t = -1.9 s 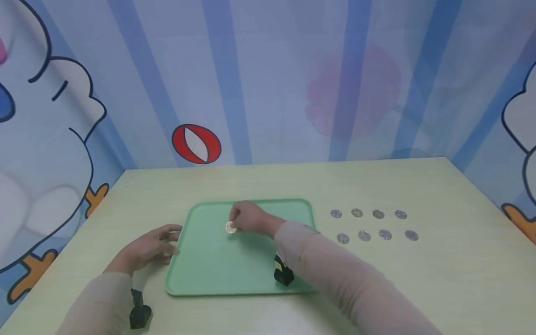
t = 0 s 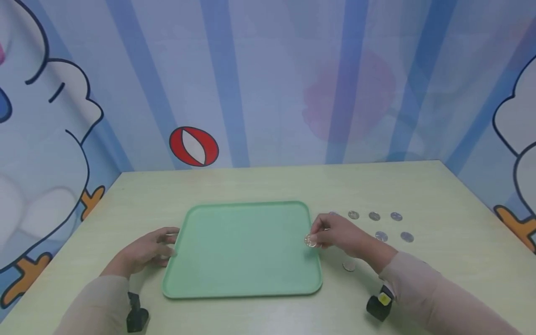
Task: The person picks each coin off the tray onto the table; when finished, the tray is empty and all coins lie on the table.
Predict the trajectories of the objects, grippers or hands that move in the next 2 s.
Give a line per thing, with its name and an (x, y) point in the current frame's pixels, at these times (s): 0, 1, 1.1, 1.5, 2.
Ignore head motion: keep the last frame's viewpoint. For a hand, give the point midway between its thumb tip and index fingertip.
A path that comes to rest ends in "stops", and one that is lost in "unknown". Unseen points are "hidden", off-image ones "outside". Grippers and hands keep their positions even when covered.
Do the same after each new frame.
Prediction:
silver coin: (311, 241) (367, 254) (372, 256) stops
right hand: (307, 231) (359, 243) (362, 245) (362, 249) (362, 250)

